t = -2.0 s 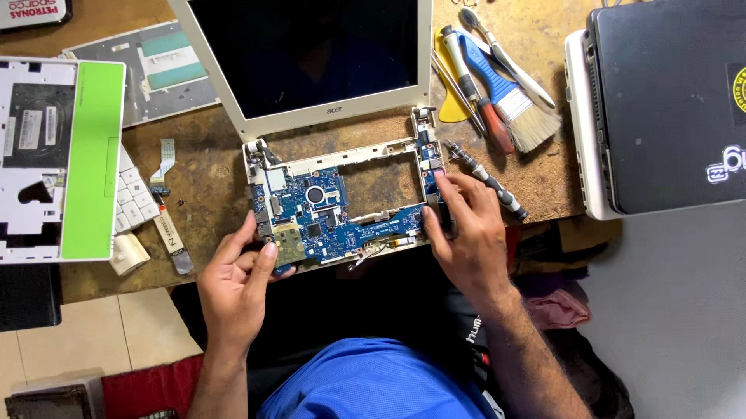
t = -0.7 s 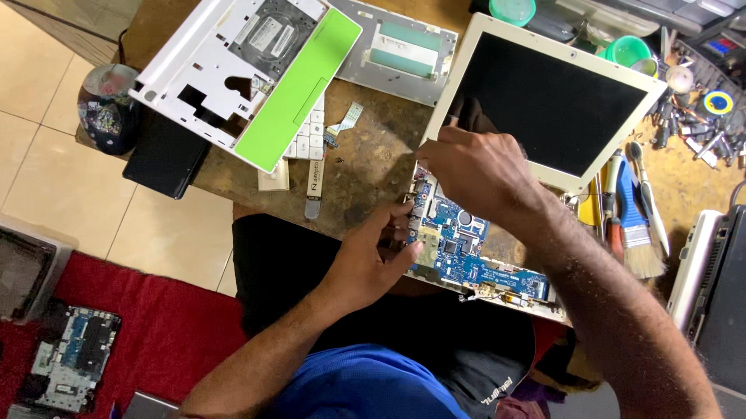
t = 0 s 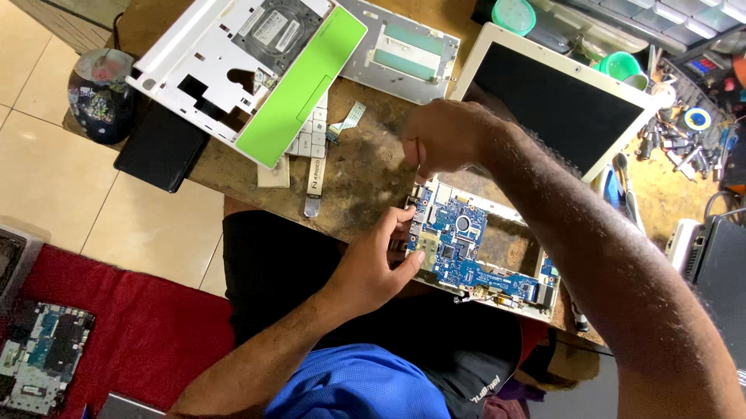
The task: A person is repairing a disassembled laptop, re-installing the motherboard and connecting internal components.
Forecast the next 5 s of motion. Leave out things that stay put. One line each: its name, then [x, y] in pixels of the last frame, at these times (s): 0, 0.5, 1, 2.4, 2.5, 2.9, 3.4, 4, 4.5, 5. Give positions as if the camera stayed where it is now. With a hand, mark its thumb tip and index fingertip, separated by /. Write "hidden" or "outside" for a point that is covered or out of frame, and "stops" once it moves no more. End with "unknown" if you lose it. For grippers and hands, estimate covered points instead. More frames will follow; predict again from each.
blue laptop motherboard: [457, 249] [453, 251] [453, 255] [449, 272] stops
left hand: [422, 254]/[413, 214] [418, 253]/[415, 214] [413, 244]/[410, 220] [421, 220]/[434, 198] [424, 221]/[434, 197] [421, 213]/[429, 201] [422, 211]/[427, 199] [423, 211]/[428, 202] stops
right hand: [417, 180]/[410, 166] [424, 176]/[410, 165] [409, 186]/[407, 177] [428, 241]/[440, 203] [427, 239]/[440, 208] [416, 240]/[435, 202] [426, 236]/[437, 203] [434, 211]/[436, 200] [440, 197]/[440, 197] [438, 207]/[442, 201]

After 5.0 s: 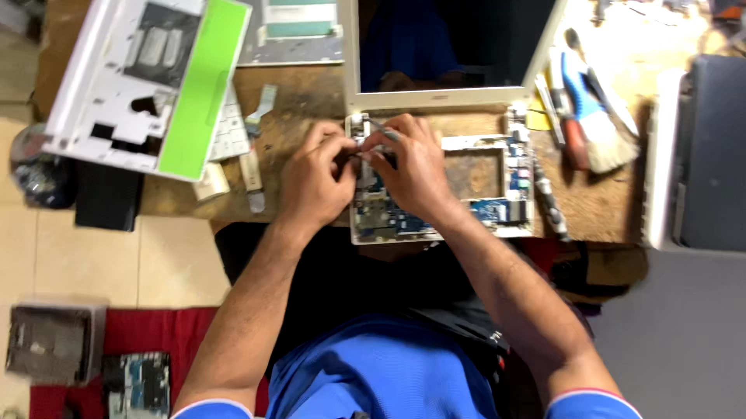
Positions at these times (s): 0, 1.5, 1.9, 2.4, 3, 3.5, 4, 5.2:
left hand: [358, 165]/[358, 151] [383, 243]/[405, 211] [381, 235]/[381, 214] [325, 194]/[349, 188] [379, 229]/[377, 224] stops
right hand: [368, 156]/[368, 149] [421, 239]/[422, 229] [390, 240]/[391, 235] [389, 234]/[388, 230] [391, 233]/[392, 228] stops

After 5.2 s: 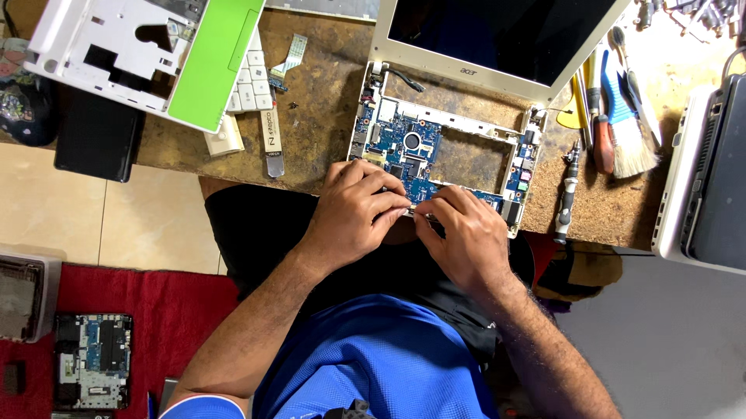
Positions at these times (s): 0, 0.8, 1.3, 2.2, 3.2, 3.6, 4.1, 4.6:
left hand: [407, 209]/[403, 208] [403, 215]/[401, 212] [404, 215]/[402, 212] [404, 217]/[405, 212] [399, 212]/[408, 199] [406, 219]/[410, 202] [427, 213]/[420, 208] [432, 213]/[428, 207]
right hand: [419, 215]/[422, 214] [414, 214]/[420, 215] [413, 213]/[423, 213] [415, 214]/[421, 212] [414, 213]/[419, 209] [423, 210]/[425, 200] [442, 215]/[447, 212] [450, 214]/[455, 211]

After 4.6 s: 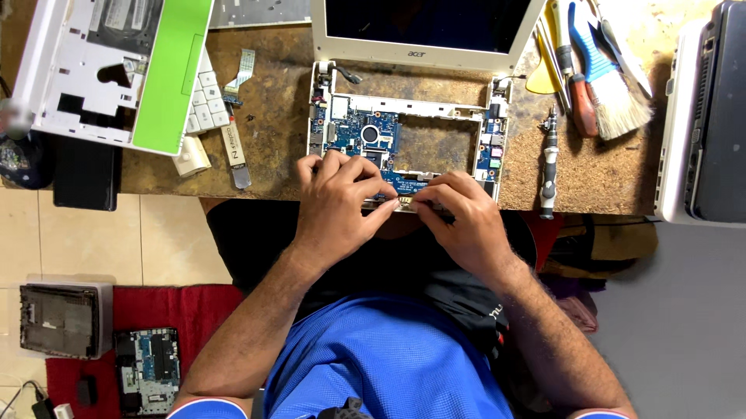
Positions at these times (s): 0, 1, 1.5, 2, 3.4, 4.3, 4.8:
black display cable: [347, 74] [347, 74] [347, 74] [347, 74] [322, 118] stops
left hand: [394, 203]/[389, 198] [394, 212]/[395, 204] [396, 214]/[398, 209] [323, 149]/[320, 135] [311, 147]/[304, 141] [310, 161]/[311, 144] [310, 161]/[312, 146]
right hand: [414, 201]/[418, 198] [421, 213]/[405, 205] [423, 207]/[421, 203] [412, 193]/[411, 184] [304, 121]/[314, 116] [309, 119]/[311, 117] [315, 125]/[320, 124]

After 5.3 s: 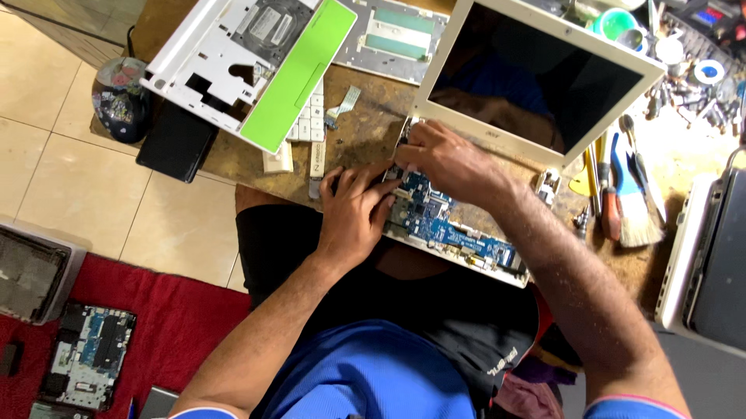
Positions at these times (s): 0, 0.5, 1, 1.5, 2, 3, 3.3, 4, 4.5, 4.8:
black display cable: [401, 166] [405, 163] [408, 160] [410, 158] stops
left hand: [391, 193]/[395, 183] [390, 201]/[393, 186] [407, 186]/[413, 163] [436, 189]/[441, 155] [519, 240]/[514, 230] [529, 235]/[530, 231] [530, 234]/[525, 233] [526, 236]/[533, 232] stops
right hand: [407, 167]/[410, 169] [413, 178]/[410, 173] [558, 196]/[586, 164] [551, 217]/[550, 205] [550, 219]/[534, 219] [557, 216]/[541, 215] [545, 220]/[542, 218] [548, 225]/[544, 221] [560, 210]/[541, 217] [542, 221]/[536, 218]

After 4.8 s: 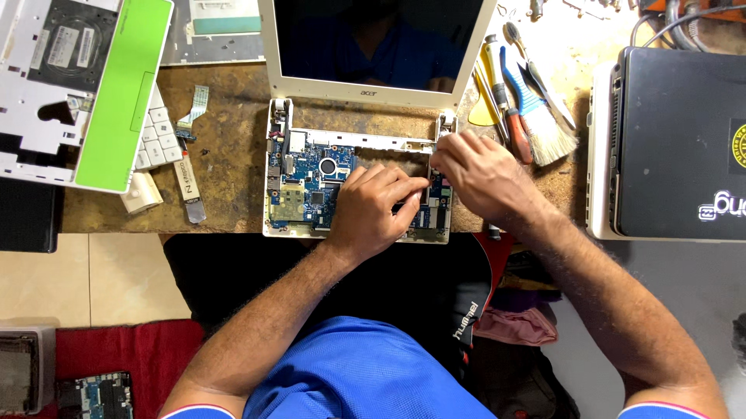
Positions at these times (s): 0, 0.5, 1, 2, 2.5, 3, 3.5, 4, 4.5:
black and silver precision screwdriver: [494, 233] [494, 233] [494, 233] [494, 233] [494, 233] [494, 233] [494, 233] [468, 187] [430, 166]
left hand: [417, 191]/[424, 186] [417, 188]/[425, 182] [415, 187]/[422, 180] [416, 188]/[422, 178] [431, 209]/[435, 172] [410, 254]/[408, 210] [319, 244]/[300, 194] [342, 237]/[318, 190] [196, 175]/[188, 165]
right hand: [442, 167]/[440, 165] [436, 169]/[437, 164] [445, 181]/[433, 173] [443, 170]/[438, 143] [441, 155]/[438, 138] [407, 160]/[411, 131] [471, 180]/[487, 152] [470, 170]/[480, 134] [428, 185]/[443, 139]

